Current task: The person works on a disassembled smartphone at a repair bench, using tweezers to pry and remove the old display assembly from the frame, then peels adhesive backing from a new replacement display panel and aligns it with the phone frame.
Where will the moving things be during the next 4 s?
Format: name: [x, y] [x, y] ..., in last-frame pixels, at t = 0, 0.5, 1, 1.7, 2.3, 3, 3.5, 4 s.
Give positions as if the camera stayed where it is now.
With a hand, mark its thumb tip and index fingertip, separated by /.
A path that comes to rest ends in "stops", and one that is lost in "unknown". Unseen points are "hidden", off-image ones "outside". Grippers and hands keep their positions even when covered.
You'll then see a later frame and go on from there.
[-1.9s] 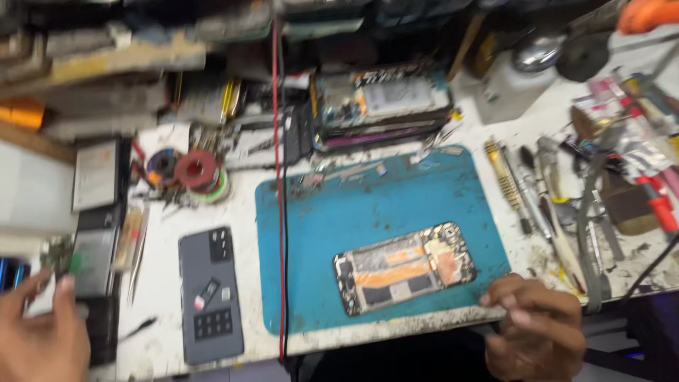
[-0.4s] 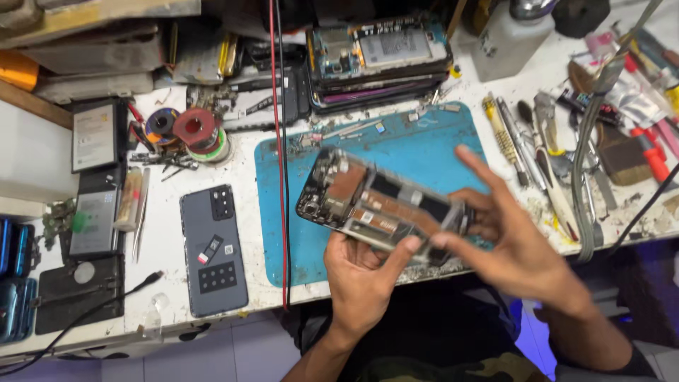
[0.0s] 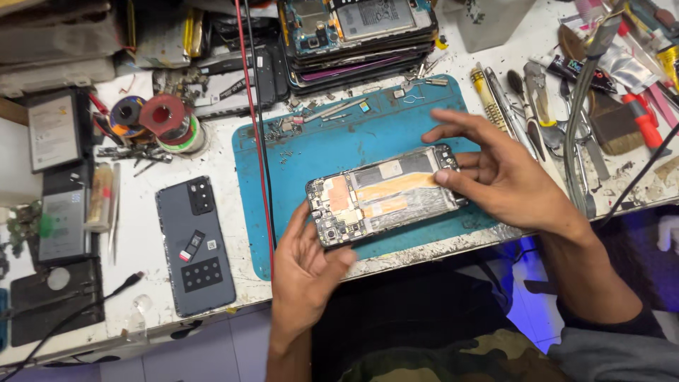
disassembled smartphone frame with display: [384, 195] [390, 210] [383, 213] [388, 210] [395, 203] [397, 214] stops
left hand: [354, 247]/[325, 186] [367, 260]/[317, 194] [378, 265]/[352, 210] [379, 260]/[365, 241] [398, 225]/[379, 202] [395, 226]/[378, 218] [394, 221]/[374, 217] [394, 225]/[375, 211]
right hand: [440, 182]/[433, 113] [456, 237]/[428, 147] [410, 260]/[398, 216] [409, 217]/[412, 208] [412, 220]/[421, 182] [444, 224]/[444, 213] [426, 189]/[427, 182] [438, 197]/[437, 185]

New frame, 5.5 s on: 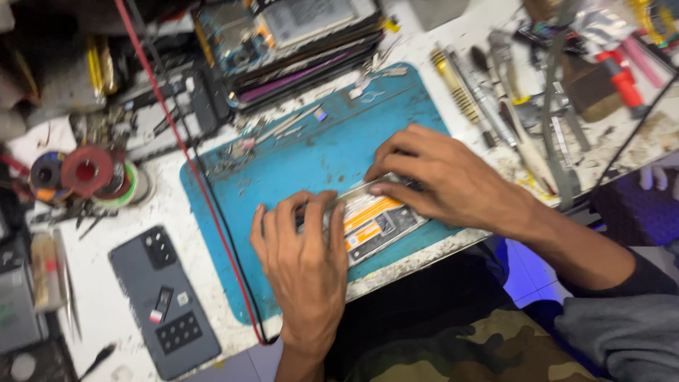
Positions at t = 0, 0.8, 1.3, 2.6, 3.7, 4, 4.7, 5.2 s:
disassembled smartphone frame with display: [366, 220] [355, 225] [349, 227] [361, 221] [374, 228] [375, 229] [375, 246] [383, 258]
metal tweezers: hidden hidden hidden hidden hidden [624, 182] [475, 307] [471, 315]
right hand: [377, 198]/[375, 182] [350, 192]/[343, 174] [360, 217]/[361, 187] [520, 142]/[521, 120] [528, 117]/[522, 86] [627, 183]/[624, 181] [455, 297]/[483, 289] [450, 303]/[480, 297]

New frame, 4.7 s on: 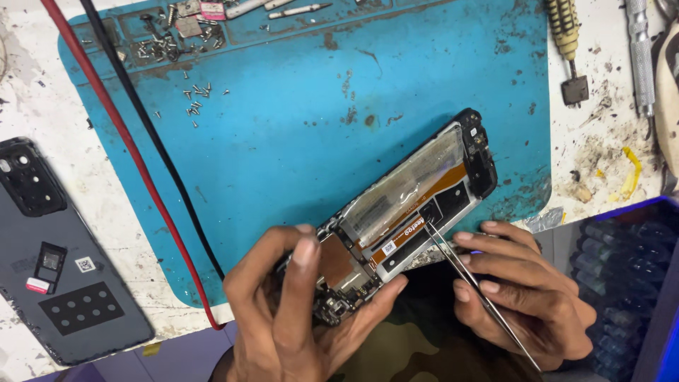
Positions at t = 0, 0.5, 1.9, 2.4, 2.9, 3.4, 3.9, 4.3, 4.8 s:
disassembled smartphone frame with display: [390, 218] [400, 237] [394, 227] [392, 226] [386, 222] [388, 224] [387, 221] [392, 212] [366, 245]
metal tweezers: [483, 297] [487, 310] [484, 302] [484, 298] [498, 283] [514, 254] [497, 240] [541, 192] [581, 153]
left hand: [389, 277]/[304, 245] [407, 302]/[322, 335] [409, 285]/[350, 255] [404, 285]/[345, 255] [393, 287]/[360, 252] [390, 285]/[388, 257] [399, 286]/[375, 263] [388, 283]/[347, 237] [386, 303]/[271, 232]
right hand: [458, 279]/[499, 282] [451, 285]/[496, 292] [450, 274]/[489, 275] [445, 270]/[482, 272] [467, 255]/[496, 261] [432, 227]/[477, 237] [438, 205]/[478, 232] [471, 177]/[518, 182] [524, 135]/[538, 97]

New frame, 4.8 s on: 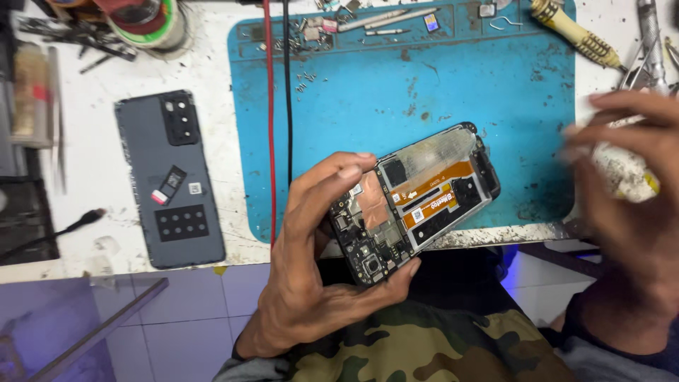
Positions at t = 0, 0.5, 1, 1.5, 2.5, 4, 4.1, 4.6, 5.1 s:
disassembled smartphone frame with display: [412, 202] [395, 200] [394, 162] [440, 189] [440, 198] [415, 141] [404, 139] [400, 147] [407, 142]
metal tweezers: [590, 149] [621, 111] stops
left hand: [417, 265]/[349, 169] [417, 274]/[324, 116] [377, 190]/[417, 163] [437, 234]/[452, 202] [451, 257]/[455, 208] [373, 167]/[432, 137] [377, 183]/[415, 133] [407, 219]/[402, 135] [434, 212]/[401, 98]
right hand: [553, 159]/[565, 123] [410, 260]/[479, 123] [426, 206]/[448, 172] [440, 178]/[458, 162] [436, 192]/[446, 180] [415, 247]/[460, 183] [415, 265]/[474, 185] [420, 246]/[440, 195] [440, 236]/[442, 190]

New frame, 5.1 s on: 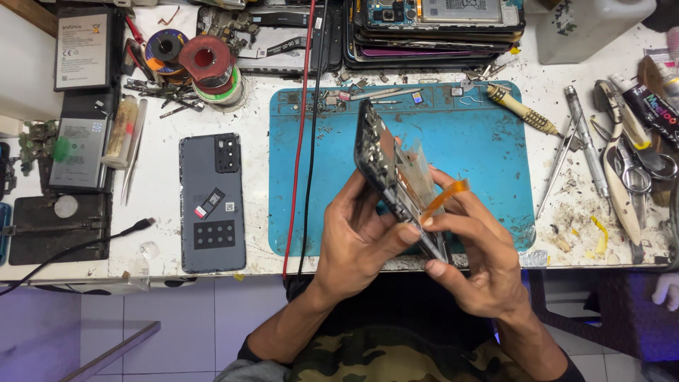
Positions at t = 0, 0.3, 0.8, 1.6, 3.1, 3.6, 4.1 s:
disassembled smartphone frame with display: [400, 183] [408, 179] [383, 185] [318, 202] [383, 190] [402, 176] [409, 180]
flat dark pry tool: hidden hidden hidden [571, 196] [486, 233] [458, 239] [449, 226]
left hand: [418, 233]/[396, 151] [434, 249]/[404, 151] [402, 249]/[376, 176] [375, 227]/[288, 132] [406, 234]/[319, 125] [437, 232]/[356, 118] [446, 236]/[380, 132]
right hand: [427, 261]/[427, 222] [440, 254]/[434, 217] [420, 268]/[423, 224] [555, 212]/[581, 187] [488, 240]/[464, 219] [440, 236]/[468, 215] [449, 235]/[474, 219]

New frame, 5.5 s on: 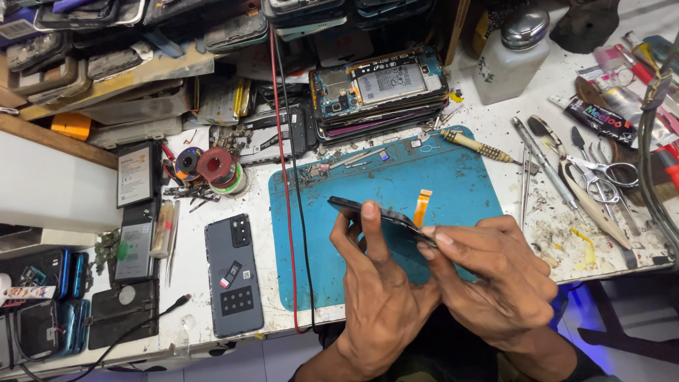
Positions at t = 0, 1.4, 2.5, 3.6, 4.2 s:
disassembled smartphone frame with display: [382, 223] [409, 237] [416, 238] [439, 225] [425, 251]
flat dark pry tool: [424, 237] [455, 247] [466, 254] [556, 263] [529, 236]
left hand: [446, 258]/[367, 210] [447, 260]/[400, 256] [439, 266]/[370, 215] [444, 264]/[399, 209] [425, 288]/[392, 253]
right hand: [424, 239]/[443, 233] [480, 251]/[474, 233] [474, 262]/[493, 236] [479, 244]/[491, 221] [548, 236]/[521, 220]

